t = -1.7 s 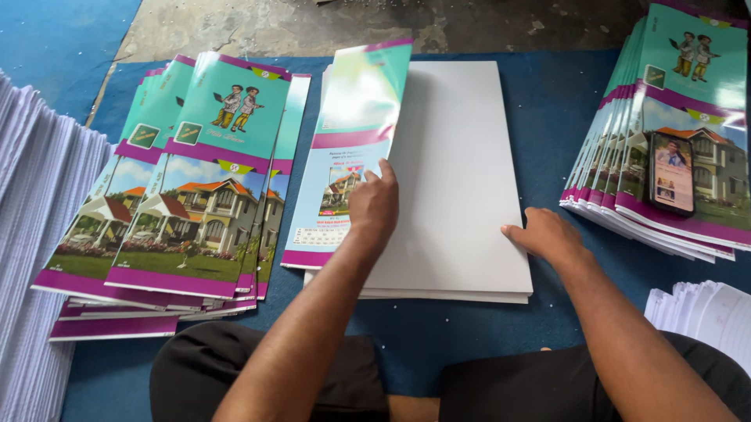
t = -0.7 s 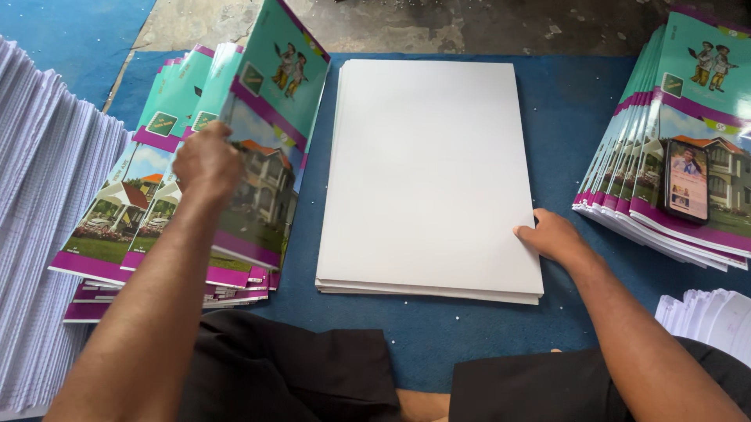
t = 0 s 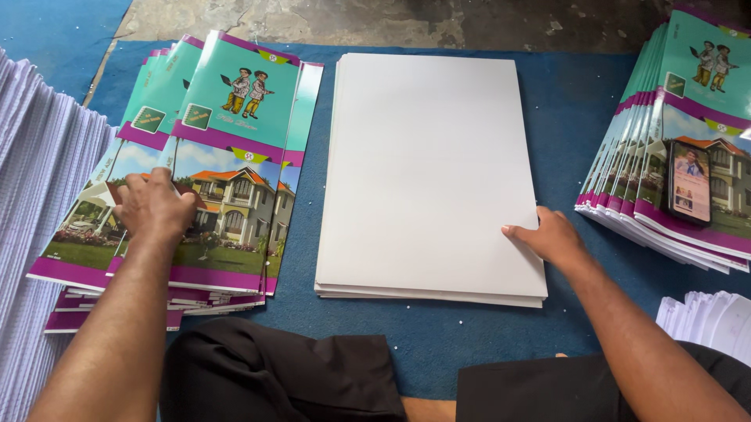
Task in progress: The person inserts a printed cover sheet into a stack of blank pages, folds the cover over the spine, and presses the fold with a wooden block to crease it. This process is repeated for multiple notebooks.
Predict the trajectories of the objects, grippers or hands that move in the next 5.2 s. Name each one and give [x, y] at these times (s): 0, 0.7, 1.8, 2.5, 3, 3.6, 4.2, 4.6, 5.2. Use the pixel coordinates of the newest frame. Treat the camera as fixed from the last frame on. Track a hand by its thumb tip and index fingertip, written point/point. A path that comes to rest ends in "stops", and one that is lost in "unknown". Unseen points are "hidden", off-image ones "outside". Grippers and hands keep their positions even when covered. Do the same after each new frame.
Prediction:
teal and purple covered notebook: [429, 170] [434, 169] [455, 173] [442, 176] [439, 162] [420, 155] [419, 158] stops
left hand: [192, 198]/[166, 176] [251, 184]/[239, 166] [366, 209]/[356, 189] [366, 209]/[365, 186] [384, 176]/[382, 195] [382, 183]/[381, 191] [375, 189]/[367, 187] [381, 198]/[357, 184] [378, 200]/[359, 185]
right hand: [504, 231]/[531, 216] [517, 211]/[535, 197] [562, 174]/[558, 165] [494, 194]/[499, 159] [417, 209]/[421, 173] [405, 191]/[411, 160] [414, 175]/[432, 138] [408, 178]/[429, 143] [405, 180]/[427, 143]

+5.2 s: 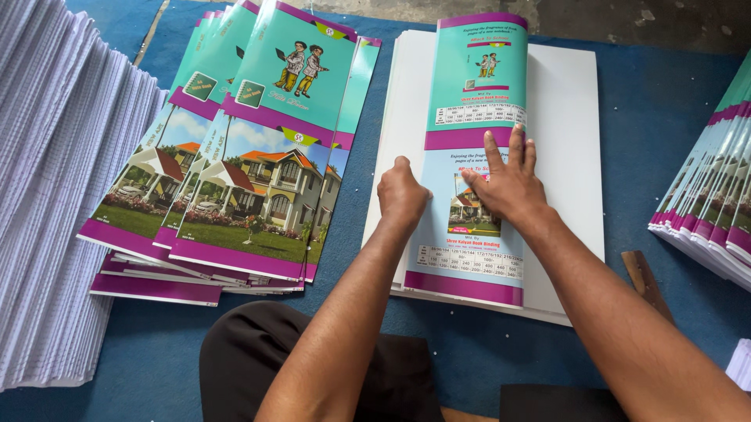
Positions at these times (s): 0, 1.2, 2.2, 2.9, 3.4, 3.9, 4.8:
flat brown wooden block: [647, 285] [647, 285] [647, 285] [647, 285] [647, 285] [655, 308] [621, 239]
left hand: [428, 192]/[408, 173] [424, 190]/[409, 168] [442, 214]/[433, 180] [446, 210]/[459, 162] [461, 219]/[458, 159] stops
right hand: [461, 172]/[489, 133] [459, 174]/[486, 137] [471, 168]/[494, 131] [470, 171]/[490, 139] [532, 187]/[533, 169] [625, 279]/[630, 267] [613, 245]/[619, 238]

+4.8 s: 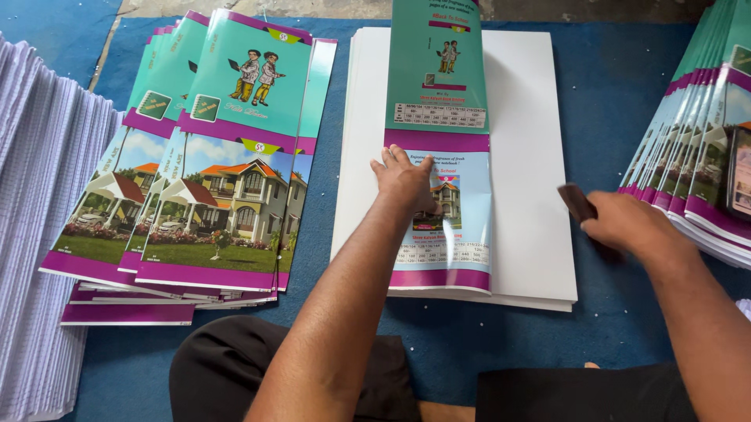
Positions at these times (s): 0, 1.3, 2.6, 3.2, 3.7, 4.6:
flat brown wooden block: [590, 220] [474, 101] [471, 10] [471, 22] [480, 59] [485, 131]
left hand: [440, 216]/[431, 155] [438, 213]/[428, 155] [431, 200]/[423, 148] [434, 204]/[427, 151] [437, 208]/[430, 153] [437, 210]/[429, 153]
right hand: [588, 225]/[594, 218] [492, 128]/[473, 109] [490, 44]/[497, 19] [488, 58]/[481, 33] [489, 94]/[477, 74] [493, 147]/[475, 132]

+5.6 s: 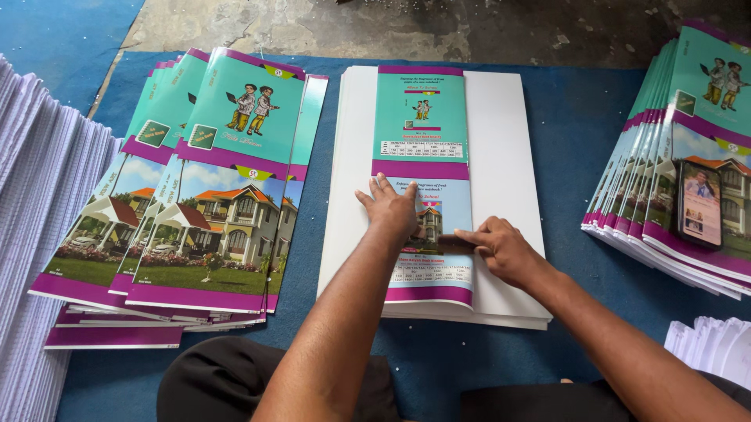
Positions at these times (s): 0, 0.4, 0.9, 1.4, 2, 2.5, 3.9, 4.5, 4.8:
teal and purple covered notebook: [421, 178] [422, 179] [423, 180] [424, 179] [422, 176] [418, 176] [320, 141] [245, 150] [235, 166]
flat brown wooden block: [467, 246] [471, 279] [478, 300] [483, 311] [530, 281] [589, 281] hidden hidden [590, 303]
left hand: [422, 237]/[414, 181] [422, 237]/[415, 182] [422, 237]/[416, 183] [423, 238]/[415, 183] [453, 232]/[442, 205] [464, 241]/[447, 200] [291, 171]/[295, 142] [196, 193]/[203, 165] [180, 208]/[181, 187]
right hand: [483, 251]/[455, 235] [482, 283]/[457, 265] [485, 299]/[452, 286] [490, 309]/[452, 297] [520, 281]/[514, 263] [575, 263]/[581, 244] [514, 247]/[531, 241] [513, 247]/[537, 236] [517, 248]/[539, 235]

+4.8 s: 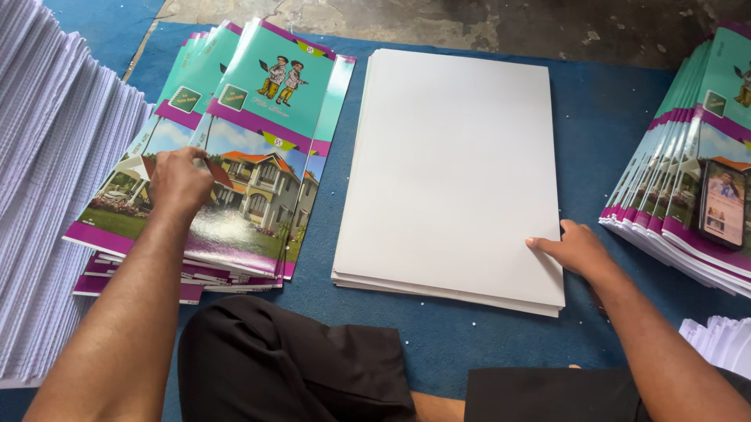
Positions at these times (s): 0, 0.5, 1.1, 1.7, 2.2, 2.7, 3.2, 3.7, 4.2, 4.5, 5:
teal and purple covered notebook: [454, 170] [454, 170] [458, 168] [461, 168] [473, 172] [477, 176] [473, 174] [470, 157] [455, 150] [450, 150] [450, 156]
left hand: [202, 174]/[204, 154] [215, 191]/[198, 162] [262, 155]/[260, 167] [356, 187]/[350, 179] [374, 205]/[365, 182] [396, 212]/[387, 189] [395, 212]/[389, 202] [406, 193]/[405, 189] [417, 182]/[412, 193] [412, 181]/[409, 190] [409, 182]/[376, 167]
right hand: [529, 243]/[552, 233] [524, 237]/[556, 229] [542, 218]/[552, 216] [553, 217]/[553, 215] [583, 200]/[585, 186] [564, 197]/[568, 174] [518, 211]/[507, 179] [456, 210]/[452, 186] [438, 189]/[438, 169] [450, 145]/[471, 113] [443, 156]/[467, 123]

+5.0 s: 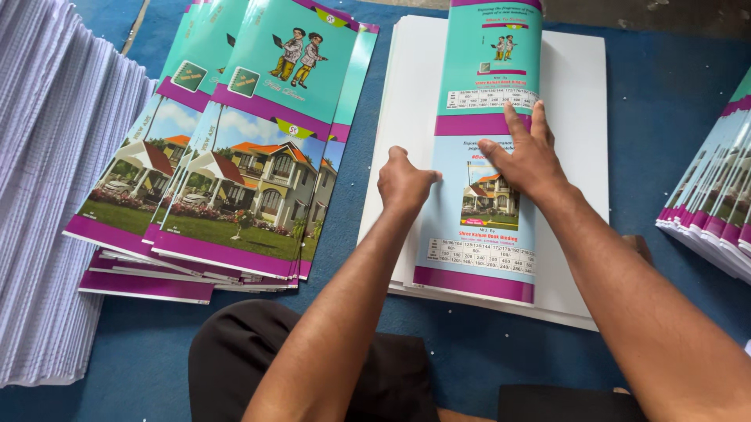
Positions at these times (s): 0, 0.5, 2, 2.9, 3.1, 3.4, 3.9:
teal and purple covered notebook: [486, 141] [484, 145] [481, 148] stops
left hand: [439, 175]/[402, 156] [435, 181]/[412, 162] [425, 178]/[432, 162] [450, 169]/[466, 153] [452, 170]/[465, 152] [461, 192]/[462, 151] [459, 210]/[464, 150]
right hand: [480, 145]/[510, 104] [473, 150]/[502, 110] [468, 151]/[495, 114] [478, 156]/[513, 119] [478, 156]/[509, 121] [478, 156]/[507, 123] [497, 159]/[512, 128]

